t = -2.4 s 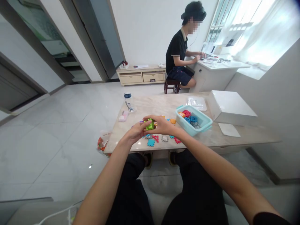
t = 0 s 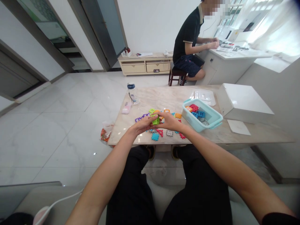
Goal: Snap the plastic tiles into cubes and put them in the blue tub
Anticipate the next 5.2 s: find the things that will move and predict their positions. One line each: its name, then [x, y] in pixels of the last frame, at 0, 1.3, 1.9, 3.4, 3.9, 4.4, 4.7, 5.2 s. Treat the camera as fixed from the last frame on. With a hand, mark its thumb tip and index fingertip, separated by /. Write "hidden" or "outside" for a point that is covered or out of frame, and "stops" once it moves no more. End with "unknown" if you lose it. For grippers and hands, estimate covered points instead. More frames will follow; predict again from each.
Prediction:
green tile cube: [155, 119] [146, 118] [147, 119] [159, 119] [159, 122] [158, 121] [160, 117] [159, 118]
left hand: [158, 116]/[160, 119] [142, 115]/[139, 114] [147, 118]/[143, 118] [160, 117]/[157, 120] [162, 122]/[160, 123] [161, 121]/[158, 123] [160, 116]/[160, 118] [160, 116]/[162, 118]
right hand: [153, 127]/[151, 117] [155, 124]/[155, 122] [153, 122]/[153, 116] [168, 118]/[159, 113] [165, 121]/[155, 119] [157, 128]/[155, 118] [157, 122]/[156, 115] [156, 123]/[154, 113]

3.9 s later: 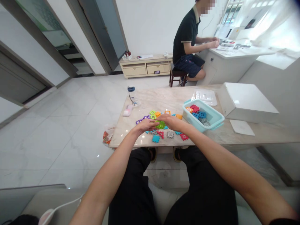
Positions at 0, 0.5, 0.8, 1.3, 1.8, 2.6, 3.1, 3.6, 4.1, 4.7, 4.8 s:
green tile cube: [159, 124] [158, 123] [159, 119] [159, 120] [159, 120] [135, 119] [138, 117] [160, 121] [158, 122] [160, 120] [161, 119]
left hand: [161, 124]/[160, 125] [161, 122]/[158, 124] [159, 118]/[159, 120] [159, 118]/[162, 120] [160, 118]/[161, 120] [134, 112]/[135, 115] [138, 111]/[141, 113] [159, 116]/[162, 119] [160, 118]/[162, 119] [163, 118]/[164, 118] [164, 118]/[164, 118]
right hand: [164, 123]/[154, 121] [157, 130]/[155, 120] [157, 124]/[155, 117] [155, 125]/[153, 116] [154, 126]/[153, 117] [147, 127]/[147, 121] [150, 119]/[149, 114] [167, 123]/[159, 116] [165, 126]/[160, 114] [158, 127]/[156, 116] [159, 127]/[157, 116]

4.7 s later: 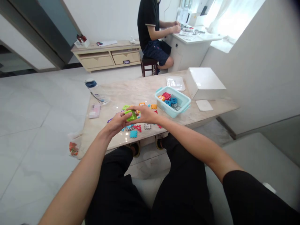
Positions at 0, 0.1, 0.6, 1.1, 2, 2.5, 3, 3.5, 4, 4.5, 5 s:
green tile cube: [131, 116] [131, 115] [133, 116] [128, 116] [126, 114] [125, 112] [142, 107] [176, 105] hidden hidden hidden
left hand: [134, 113]/[135, 113] [134, 113]/[136, 112] [134, 112]/[137, 113] [129, 112]/[134, 113] [129, 112]/[126, 114] [125, 110]/[125, 113] [136, 105]/[138, 108] [127, 101]/[135, 109] [120, 100]/[126, 108] [111, 112]/[114, 112] [110, 124]/[112, 124]
right hand: [129, 124]/[126, 112] [130, 124]/[126, 113] [129, 122]/[128, 111] [127, 124]/[126, 113] [129, 119]/[128, 113] [125, 113]/[128, 111] [142, 103]/[143, 103] [176, 107]/[179, 106] unknown

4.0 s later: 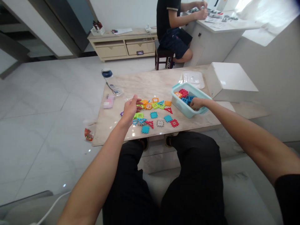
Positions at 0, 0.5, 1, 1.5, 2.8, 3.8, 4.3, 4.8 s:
green snap-tile assembly: [136, 116] [136, 116] [136, 116] [136, 116] [136, 111] [128, 113] [138, 109] [137, 112]
left hand: [136, 93]/[141, 101] [125, 105]/[127, 105] [122, 116]/[124, 117] [123, 120]/[126, 121] [133, 111]/[135, 108] [127, 112]/[127, 110] [137, 111]/[135, 108] [138, 109]/[137, 108]

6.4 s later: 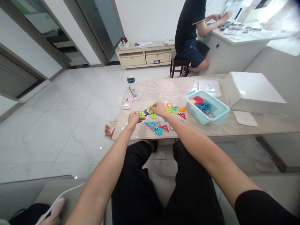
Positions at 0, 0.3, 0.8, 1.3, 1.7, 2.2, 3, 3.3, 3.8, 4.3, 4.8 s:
green snap-tile assembly: [142, 115] [153, 109] [155, 110] [155, 111] [155, 111] [154, 114] [156, 110] [156, 111] [159, 110] stops
left hand: [141, 112]/[141, 112] [150, 108]/[150, 108] [152, 108]/[152, 108] [152, 109]/[152, 109] [153, 109]/[153, 109] [156, 111]/[155, 112] [155, 105]/[158, 110] [154, 105]/[158, 108] [158, 105]/[158, 111] [159, 106]/[160, 110] [160, 106]/[161, 111]
right hand: [151, 108]/[152, 110] [157, 106]/[156, 109] [160, 109]/[160, 111] [159, 112]/[159, 116] [159, 112]/[160, 116] [158, 114]/[160, 116] [152, 115]/[154, 110] [152, 115]/[153, 108] [155, 115]/[155, 107] [155, 116]/[155, 110] [156, 117]/[158, 112]

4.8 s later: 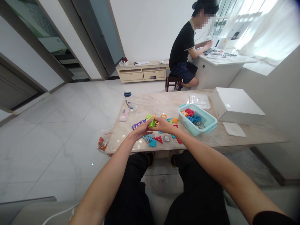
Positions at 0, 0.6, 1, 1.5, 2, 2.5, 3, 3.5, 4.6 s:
green snap-tile assembly: [152, 123] [152, 124] [138, 118] [134, 121] [142, 121] [159, 118] [157, 124] [153, 126] [151, 126]
green square tile: hidden hidden [149, 128] [148, 128] [151, 119] hidden hidden hidden hidden
left hand: [153, 119]/[155, 123] [154, 123]/[151, 126] [138, 117]/[138, 119] [135, 120]/[135, 121] [142, 120]/[140, 120] [160, 117]/[158, 119] [160, 121]/[157, 122] [158, 126]/[153, 128] [152, 123]/[152, 125]
right hand: [150, 129]/[152, 124] [152, 129]/[153, 123] [152, 128]/[152, 126] [149, 131]/[149, 125] [154, 118]/[154, 122] [162, 117]/[161, 122] [159, 121]/[162, 125] [151, 132]/[151, 127] [148, 131]/[145, 123]

